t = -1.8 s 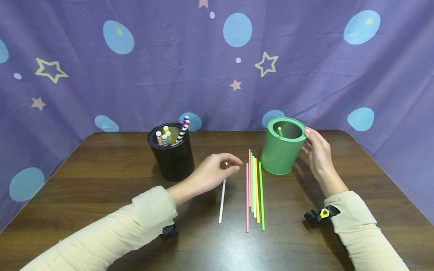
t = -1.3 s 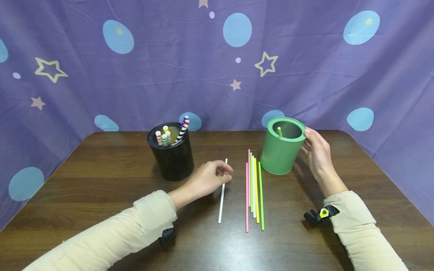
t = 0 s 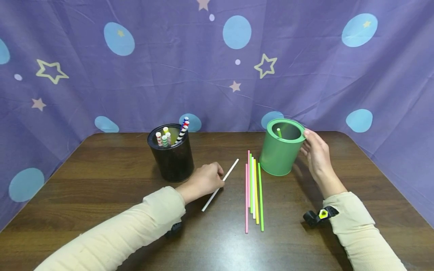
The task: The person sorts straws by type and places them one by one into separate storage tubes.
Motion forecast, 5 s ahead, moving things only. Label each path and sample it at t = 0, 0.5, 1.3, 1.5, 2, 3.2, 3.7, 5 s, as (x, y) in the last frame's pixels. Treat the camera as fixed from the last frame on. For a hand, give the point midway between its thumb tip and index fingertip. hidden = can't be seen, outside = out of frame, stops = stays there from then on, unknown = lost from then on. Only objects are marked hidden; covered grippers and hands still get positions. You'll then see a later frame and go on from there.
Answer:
white straw: (220, 185) (221, 182) (233, 146) (235, 136) (242, 116) (274, 129) (284, 135) (291, 137)
left hand: (217, 180) (219, 178) (228, 147) (231, 138) (242, 119) (271, 128) (277, 134) (251, 173)

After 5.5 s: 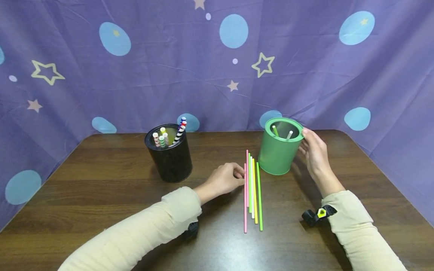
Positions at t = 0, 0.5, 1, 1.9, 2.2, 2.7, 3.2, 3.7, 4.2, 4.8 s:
pink straw: (245, 198) (244, 197) (231, 195) (236, 178) (246, 148) (246, 117) (247, 112) (259, 126) (268, 130) (276, 133)
left hand: (240, 177) (239, 177) (234, 176) (237, 159) (244, 138) (237, 110) (235, 106) (245, 118) (256, 125) (254, 138)

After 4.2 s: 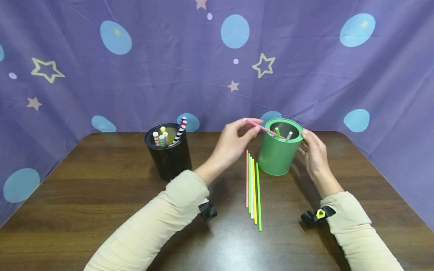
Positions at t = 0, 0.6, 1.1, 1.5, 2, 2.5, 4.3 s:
pink straw: (268, 131) (279, 134) stops
pink straw: (247, 178) (247, 178) (247, 178) (247, 178) (247, 178) (247, 178) (246, 147)
left hand: (256, 126) (254, 138) (250, 155) (246, 165) (243, 169) (242, 169) (243, 145)

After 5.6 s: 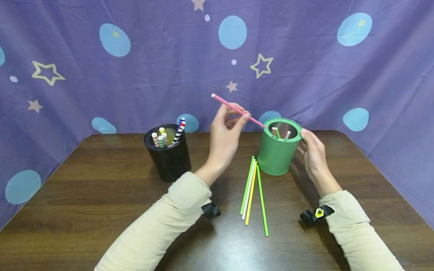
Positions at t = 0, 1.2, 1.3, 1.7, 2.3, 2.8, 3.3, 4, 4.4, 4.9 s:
pink straw: (240, 112) (265, 127) (266, 127) (272, 131) stops
green straw: (248, 185) (248, 185) (248, 185) (248, 185) (248, 185) (248, 185) (248, 185) (244, 183) (240, 182) (240, 171)
left hand: (242, 111) (267, 125) (268, 125) (267, 126) (258, 133) (249, 156) (245, 176) (240, 181) (235, 183) (235, 170)

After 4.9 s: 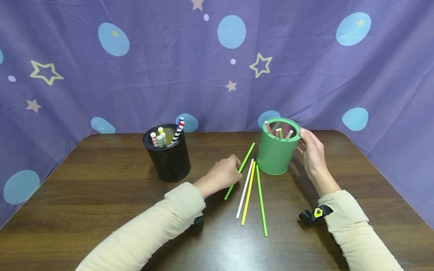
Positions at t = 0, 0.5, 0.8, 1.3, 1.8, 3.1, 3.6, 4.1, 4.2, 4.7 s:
green straw: (239, 171) (240, 141) (237, 129) (247, 112) (258, 111) (271, 131) stops
left hand: (235, 170) (232, 146) (233, 136) (246, 121) (256, 113) (265, 121) (258, 124) (253, 143) (252, 148) (250, 165)

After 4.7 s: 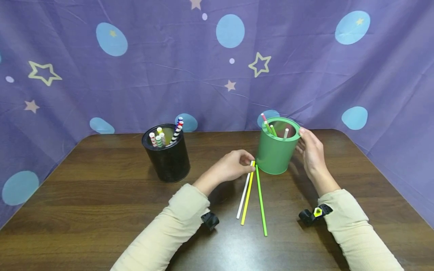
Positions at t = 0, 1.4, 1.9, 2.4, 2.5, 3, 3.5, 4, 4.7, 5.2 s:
white straw: (245, 189) (237, 183) (236, 180) (236, 167) (235, 163) (242, 138) (240, 117) (261, 129) (278, 133) (278, 133)
left hand: (249, 164) (238, 175) (237, 171) (236, 156) (235, 151) (238, 130) (236, 114) (254, 126) (261, 135) (262, 141)

